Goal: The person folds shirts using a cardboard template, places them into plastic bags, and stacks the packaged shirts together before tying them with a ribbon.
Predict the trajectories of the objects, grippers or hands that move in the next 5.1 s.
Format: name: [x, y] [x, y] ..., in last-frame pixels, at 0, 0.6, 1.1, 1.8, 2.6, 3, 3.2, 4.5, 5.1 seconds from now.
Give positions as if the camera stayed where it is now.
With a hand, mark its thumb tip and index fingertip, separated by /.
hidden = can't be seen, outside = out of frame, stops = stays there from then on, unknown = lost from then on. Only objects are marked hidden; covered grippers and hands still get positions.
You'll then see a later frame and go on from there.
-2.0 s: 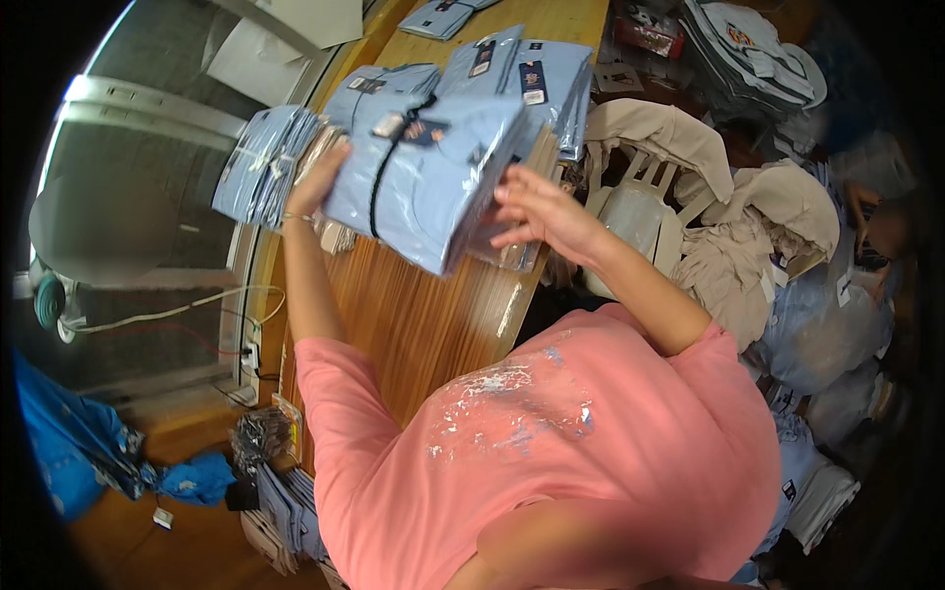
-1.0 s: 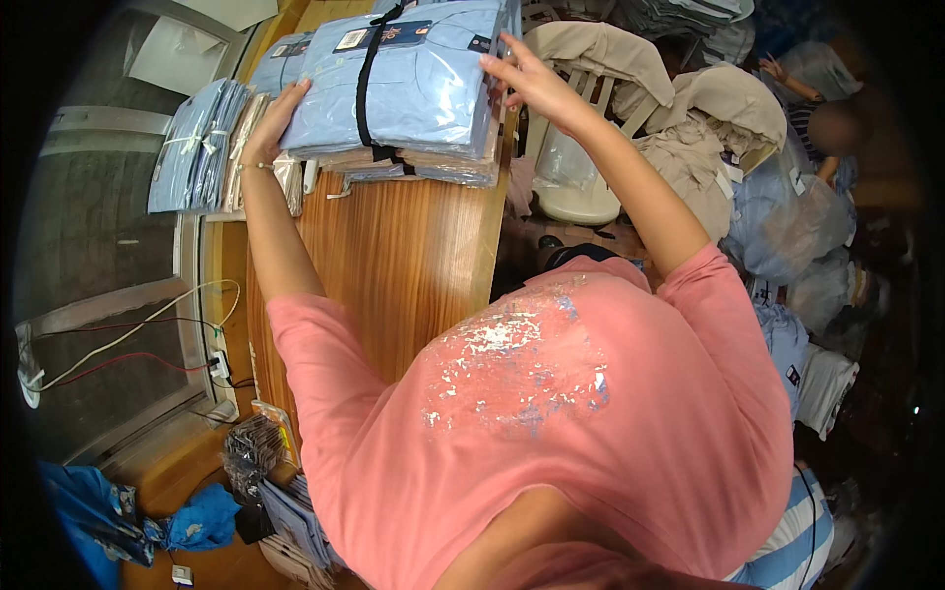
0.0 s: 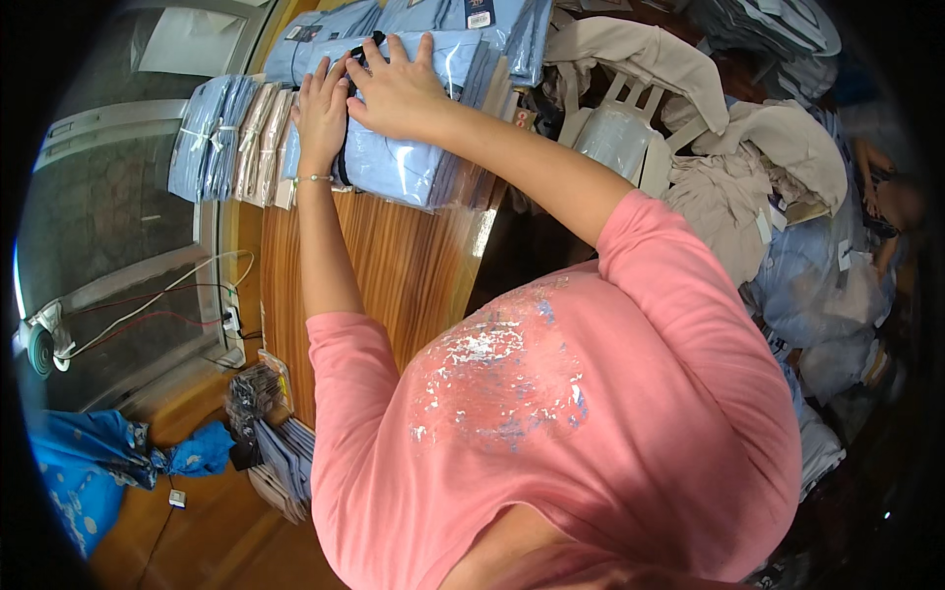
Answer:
bundle of packaged blue shirts tied with black ribbon: [396, 125] [367, 119] stops
beige long-sleeved shirt: [719, 209] [719, 209] [719, 209] [728, 211] [644, 342] [297, 418] [275, 502] [337, 391] [348, 373]
left hand: [342, 82]/[346, 56] [301, 95]/[269, 75] [585, 252]/[584, 223] [603, 249]/[605, 234] [528, 311]/[533, 301] [192, 461]/[192, 449] [275, 459]/[278, 451] [362, 405]/[363, 397] [357, 354]/[356, 351]
right hand: [355, 98]/[355, 56] [370, 24]/outside [670, 239]/[668, 243] [691, 240]/[694, 242] [731, 304]/[698, 283] [232, 245]/[225, 237] [277, 304]/[260, 312] [344, 284]/[339, 273] [364, 332]/[361, 323]

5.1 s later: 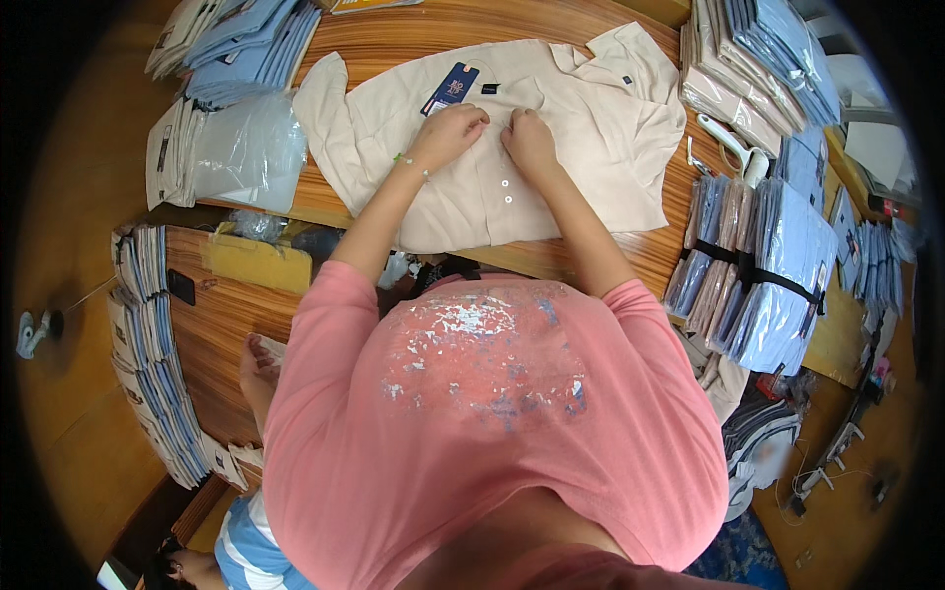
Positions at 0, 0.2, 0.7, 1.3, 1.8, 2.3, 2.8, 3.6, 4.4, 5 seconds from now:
beige long-sleeved shirt: [495, 147] [501, 150] [488, 141] [472, 99] [532, 58] [531, 100] [528, 107] [530, 107] [563, 37] [549, 66]
left hand: [484, 130]/[483, 123] [484, 134]/[483, 121] [505, 94]/[510, 87] outside [475, 81]/[480, 62] [486, 152]/[488, 141] [488, 162]/[490, 152] [488, 205]/[501, 178] outside outside
right hand: [505, 131]/[515, 124] [514, 122]/[519, 118] [517, 187]/[537, 160] [536, 67]/[546, 63] [561, 99]/[563, 96] [542, 171]/[546, 162] [548, 176]/[553, 166] [549, 164]/[543, 148] unknown

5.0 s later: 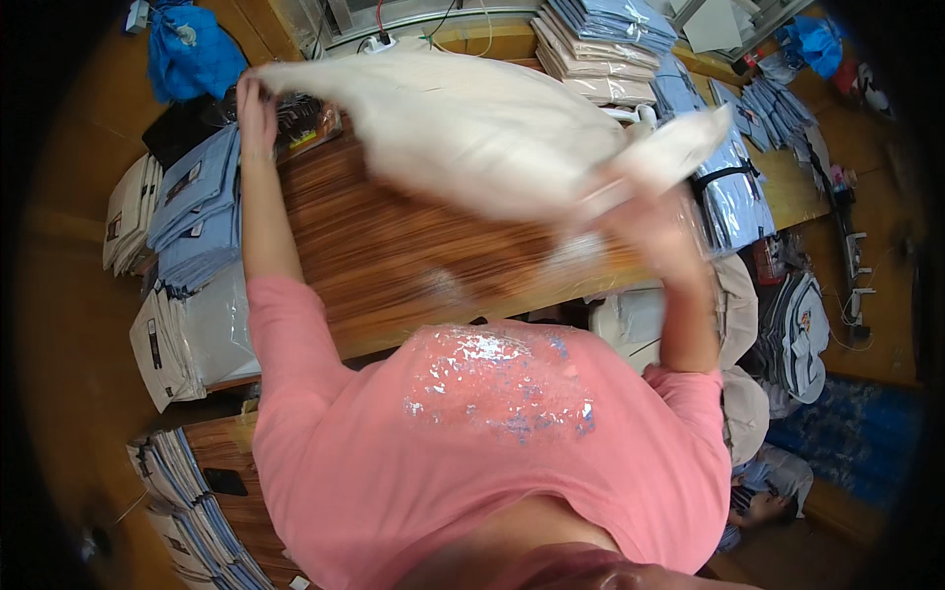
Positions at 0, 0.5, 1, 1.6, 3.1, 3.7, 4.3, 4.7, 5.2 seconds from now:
beige long-sleeved shirt: [487, 133] [407, 168] [457, 201] [443, 186] [407, 221] stops
grey cardboard folding template: hidden hidden hidden hidden hidden [299, 325] [270, 324] [217, 315] [386, 232]
left hand: [258, 76]/[260, 67] [346, 267]/[325, 255] [354, 225]/[335, 222] [301, 148]/[290, 149] [282, 314]/[255, 310] [262, 354]/[250, 352] [233, 360]/[230, 363] [276, 250]/[279, 229] [364, 290]/[336, 269]
right hand: [624, 223]/[611, 186] [513, 197]/[515, 170] [549, 144]/[541, 129] [526, 118]/[526, 100] [523, 225]/[517, 192] [464, 270]/[445, 247] [467, 285]/[449, 266] [360, 276]/[342, 240] [443, 229]/[441, 220]

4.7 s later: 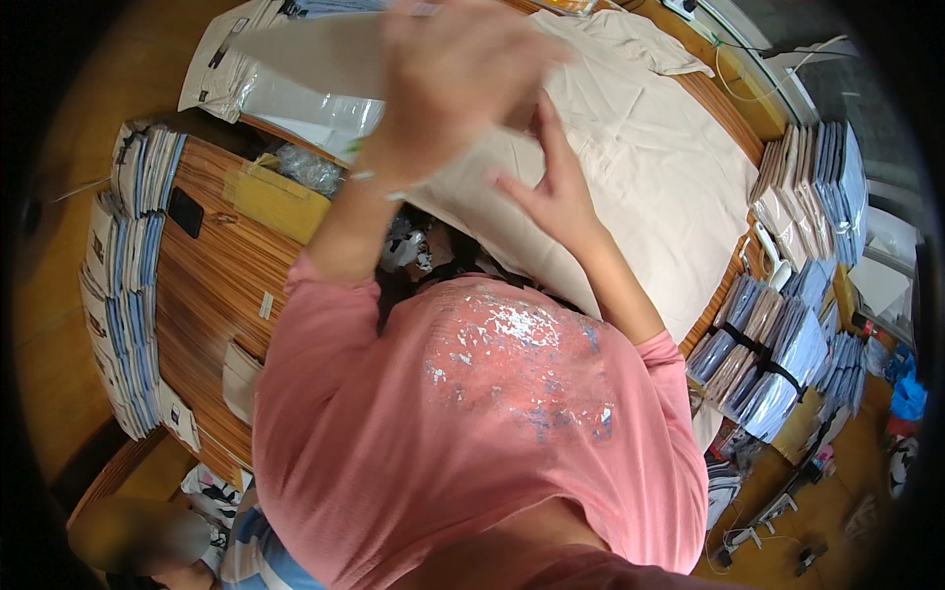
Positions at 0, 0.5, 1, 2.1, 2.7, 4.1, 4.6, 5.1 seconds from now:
beige long-sleeved shirt: [628, 170] [628, 170] [628, 170] [628, 170] [625, 189] [689, 169] [628, 148] [572, 127]
grey cardboard folding template: [332, 59] [536, 129] [524, 127] [512, 127] stops
left hand: [483, 58]/[514, 46] [475, 157]/[471, 118] [476, 165]/[489, 131] [470, 254]/[466, 269] [436, 226]/[452, 228] [570, 141]/[574, 132] [494, 97]/[492, 89] [478, 142]/[478, 113]
right hand: [512, 156]/[528, 109] [585, 176]/[589, 167] [570, 168]/[594, 142] [611, 299]/[616, 309] [647, 352]/[641, 355] [678, 275]/[699, 264] [553, 147]/[550, 137] [651, 23]/[653, 25]

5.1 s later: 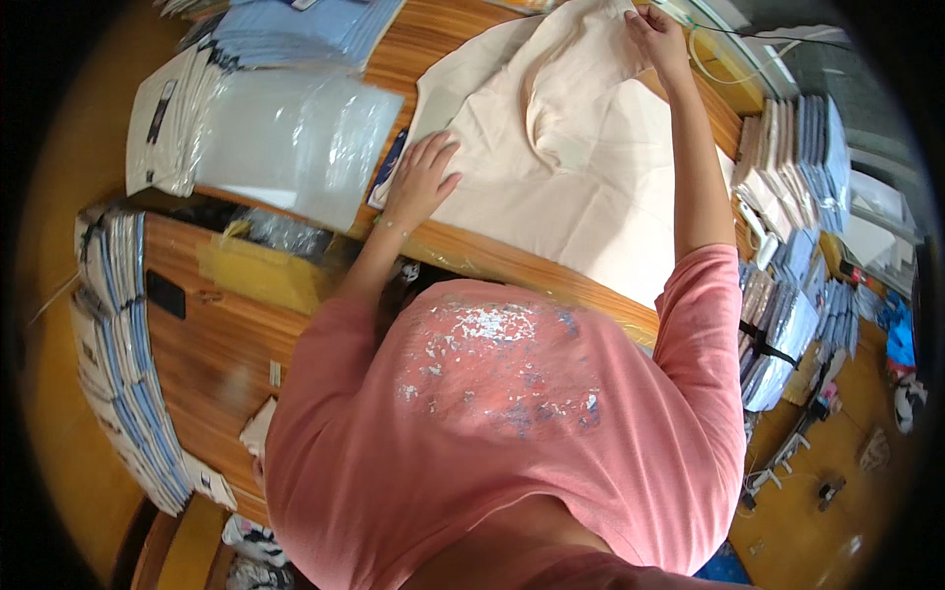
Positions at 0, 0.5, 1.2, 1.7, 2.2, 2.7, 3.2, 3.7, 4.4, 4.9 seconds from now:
beige long-sleeved shirt: [561, 155] [572, 168] [571, 151] [583, 155] [578, 157] [577, 162] [576, 163] [571, 161] [569, 165] [568, 168]
left hand: [459, 173]/[455, 143] [588, 98]/[583, 101] [626, 263]/[622, 252] [538, 103]/[539, 102] [538, 112]/[537, 111] [537, 123]/[537, 112] [533, 128]/[538, 114] [547, 168]/[551, 159] [581, 179]/[580, 177] [567, 173]/[569, 171]
right hand: [628, 18]/[630, 19] [597, 115]/[591, 109] [570, 170]/[563, 150] [569, 172]/[557, 141] [559, 174]/[555, 142] [563, 188]/[562, 154] [608, 207]/[588, 193] [628, 212]/[632, 208] [591, 185]/[610, 167] [585, 180]/[582, 178]

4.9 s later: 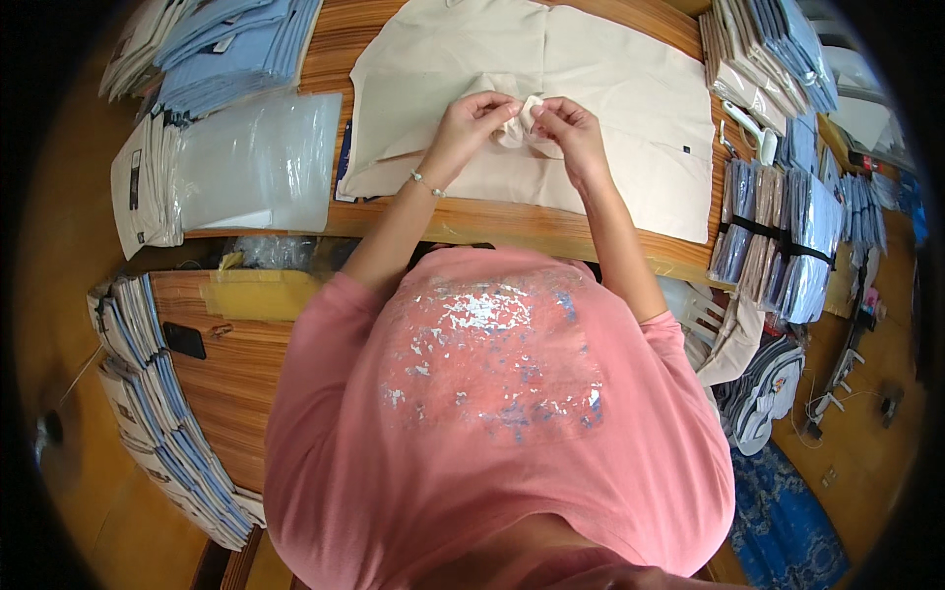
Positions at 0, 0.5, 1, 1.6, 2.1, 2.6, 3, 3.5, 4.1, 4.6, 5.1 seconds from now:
left hand: [513, 109]/[517, 107] [482, 137]/[481, 124] [479, 161]/[475, 152] [507, 145]/[506, 140] [516, 139]/[518, 126] [513, 137]/[514, 129] [515, 136]/[514, 126] [519, 146]/[515, 134] [514, 139]/[513, 128] [502, 137]/[504, 132] [498, 138]/[498, 131]
right hand: [537, 111]/[534, 110] [530, 121]/[531, 122] [532, 130]/[534, 130] [519, 144]/[517, 144] [524, 142]/[522, 141] [519, 136]/[520, 135] [520, 136]/[520, 131] [520, 143]/[518, 139] [519, 142]/[518, 136] [511, 144]/[512, 141] [512, 143]/[512, 141]

